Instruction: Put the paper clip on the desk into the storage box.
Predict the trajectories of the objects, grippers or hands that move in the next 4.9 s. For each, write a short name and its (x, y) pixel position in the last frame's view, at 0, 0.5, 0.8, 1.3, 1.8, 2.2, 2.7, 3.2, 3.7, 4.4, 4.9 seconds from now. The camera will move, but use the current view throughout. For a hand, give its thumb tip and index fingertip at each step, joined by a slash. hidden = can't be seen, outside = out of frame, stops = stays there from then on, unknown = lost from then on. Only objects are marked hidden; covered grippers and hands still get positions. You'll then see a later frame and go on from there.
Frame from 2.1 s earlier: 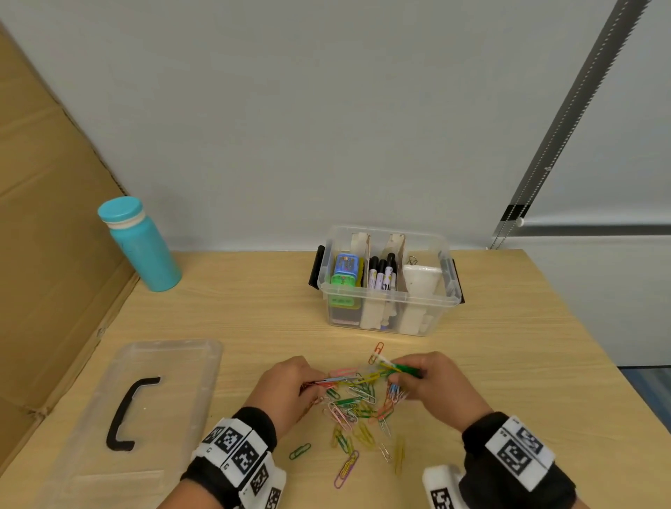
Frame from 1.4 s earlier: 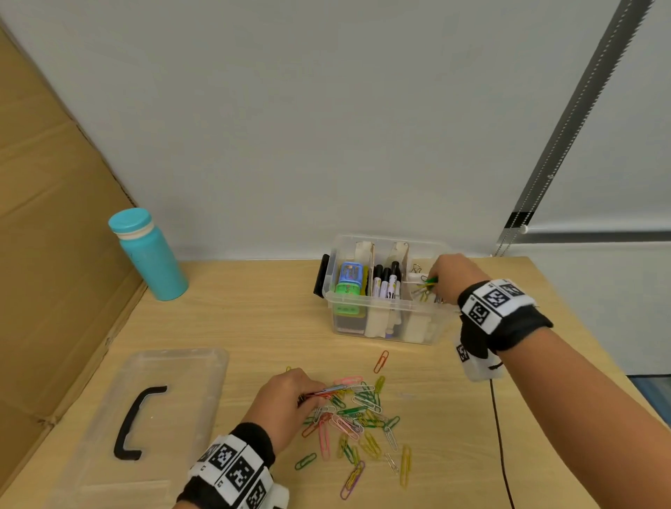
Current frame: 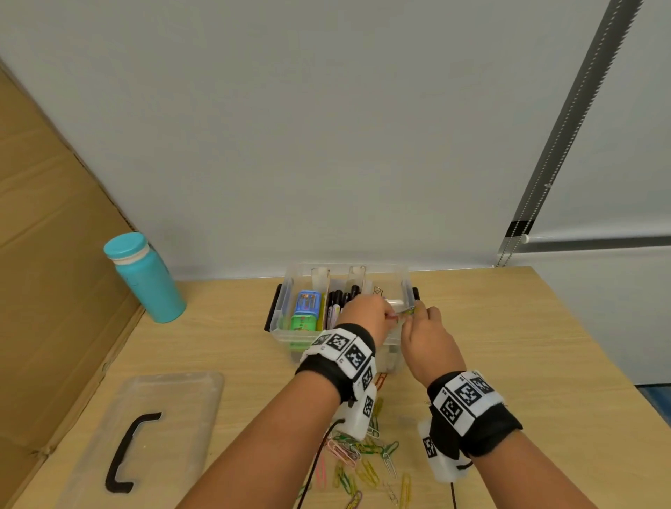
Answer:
pile of colored paper clips: (356, 453) (356, 453) (356, 453) (340, 451) (339, 441) (342, 451) (344, 454) (344, 454) (344, 454) (344, 454) (346, 463)
bunch of green and white paper clips: hidden hidden hidden hidden hidden (362, 432) (399, 319) hidden hidden hidden hidden
small bunch of mixed paper clips: hidden hidden hidden hidden hidden (317, 439) (298, 429) (292, 431) (372, 326) hidden hidden
left hand: (392, 314)/(395, 320) (359, 330)/(369, 318) (282, 421)/(292, 390) outside/(300, 400) (327, 451)/(337, 417) (326, 438)/(330, 433) (308, 435)/(313, 432) (306, 435)/(309, 432) (382, 324)/(385, 318) (352, 354)/(367, 346) outside/(332, 434)
right hand: (409, 316)/(414, 300) (408, 326)/(429, 304) (385, 409)/(386, 384) outside/(394, 407) (351, 452)/(348, 432) (363, 440)/(350, 436) (397, 339)/(390, 325) (383, 319)/(375, 312) (404, 349)/(402, 322) (401, 365)/(411, 335) outside/(336, 416)

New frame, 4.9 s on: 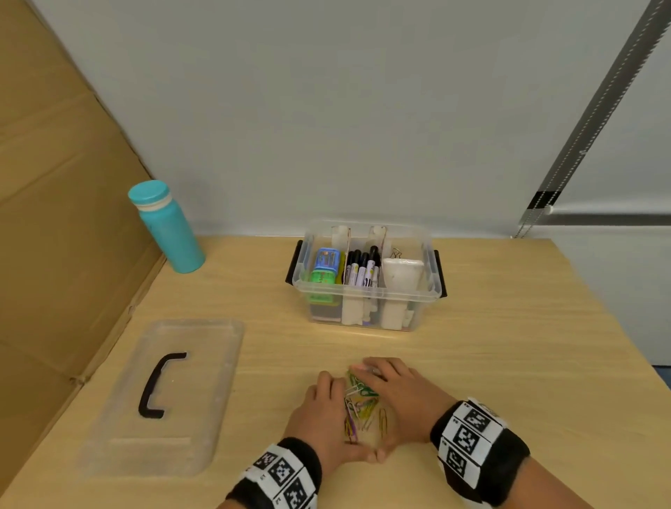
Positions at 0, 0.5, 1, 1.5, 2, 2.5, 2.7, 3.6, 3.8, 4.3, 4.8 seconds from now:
pile of colored paper clips: (363, 404) (367, 389) (369, 393) (369, 393) (369, 393) (369, 393) (369, 393) (378, 381) (367, 386) (345, 389) (345, 389)
small bunch of pale paper clips: hidden hidden (332, 379) (325, 380) (389, 287) hidden hidden hidden hidden hidden hidden
few green and yellow paper clips: hidden hidden hidden hidden hidden hidden hidden hidden (396, 380) (423, 278) hidden
left hand: (380, 457)/(348, 381) (350, 393)/(357, 372) (341, 380)/(349, 375) (338, 385)/(353, 381) (402, 291)/(412, 279) (392, 302)/(398, 290) (345, 430)/(352, 358) (350, 376)/(350, 375) (349, 377)/(346, 375) (324, 375)/(327, 368) (341, 381)/(347, 370)
right hand: (376, 455)/(353, 365) (373, 389)/(356, 372) (394, 354)/(388, 348) (403, 277)/(398, 274) (432, 302)/(430, 278) (425, 342)/(451, 314) (376, 433)/(405, 371) (402, 379)/(390, 363) (410, 376)/(397, 375) (429, 275)/(427, 274) (425, 273)/(422, 262)

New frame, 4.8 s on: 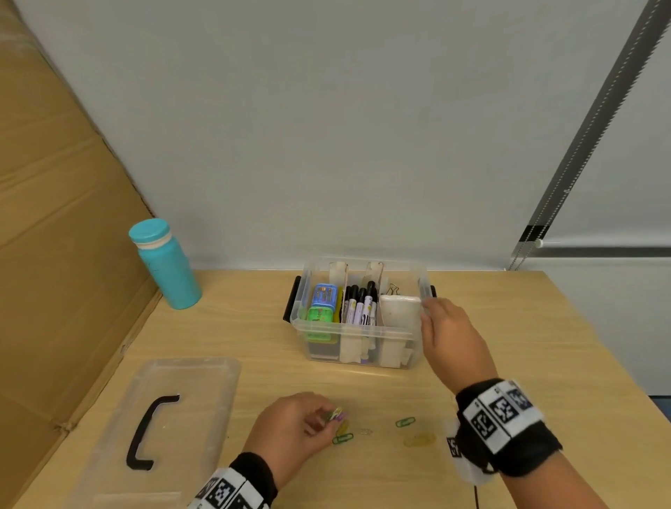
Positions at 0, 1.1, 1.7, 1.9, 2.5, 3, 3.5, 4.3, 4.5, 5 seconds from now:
pile of colored paper clips: (345, 433) (342, 436) (337, 443) (336, 445) (331, 452) (332, 453) (301, 435) (305, 418) (298, 418) (358, 380)
green paper clip: (405, 422) (405, 422) (407, 433) (384, 450) (369, 459) (398, 440) hidden hidden hidden hidden
left hand: (340, 427)/(346, 415) (345, 449)/(339, 410) (342, 443)/(344, 432) (339, 443)/(341, 438) (333, 446)/(337, 435) (331, 444)/(330, 442) (313, 439)/(310, 438) (315, 422)/(313, 421) (305, 424)/(303, 423) (362, 388)/(362, 387)
right hand: (423, 312)/(419, 300) (416, 441)/(396, 397) (413, 426)/(406, 423) (407, 426)/(405, 430) (363, 459)/(368, 454) (393, 422)/(385, 423) (363, 424)/(362, 422) (384, 312)/(387, 330) (397, 307)/(392, 317) (429, 322)/(431, 294)

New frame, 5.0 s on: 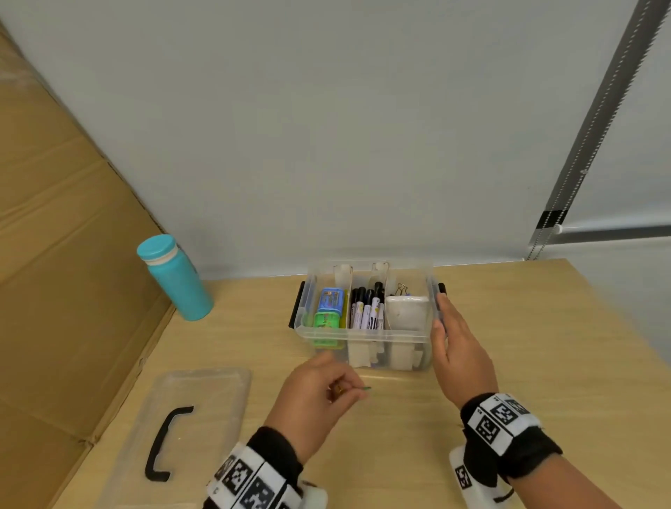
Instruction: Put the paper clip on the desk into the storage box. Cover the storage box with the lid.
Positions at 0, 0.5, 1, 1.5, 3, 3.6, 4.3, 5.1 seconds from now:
clear lid with black handle: (174, 447) (174, 447) (174, 447) (180, 453) (375, 299) (369, 308) stops
left hand: (366, 395)/(366, 395) (421, 317)/(412, 325) (348, 345)/(348, 344) (173, 418)/(143, 405) (330, 285)/(297, 256) (331, 299)/(295, 276) (338, 292)/(290, 267) (340, 299)/(300, 285)
right hand: (436, 323)/(438, 293) (435, 324)/(437, 293) (437, 323)/(437, 294) (265, 421)/(265, 387) (441, 275)/(443, 268) (406, 280)/(424, 258) (393, 287)/(426, 261) (392, 291)/(441, 270)

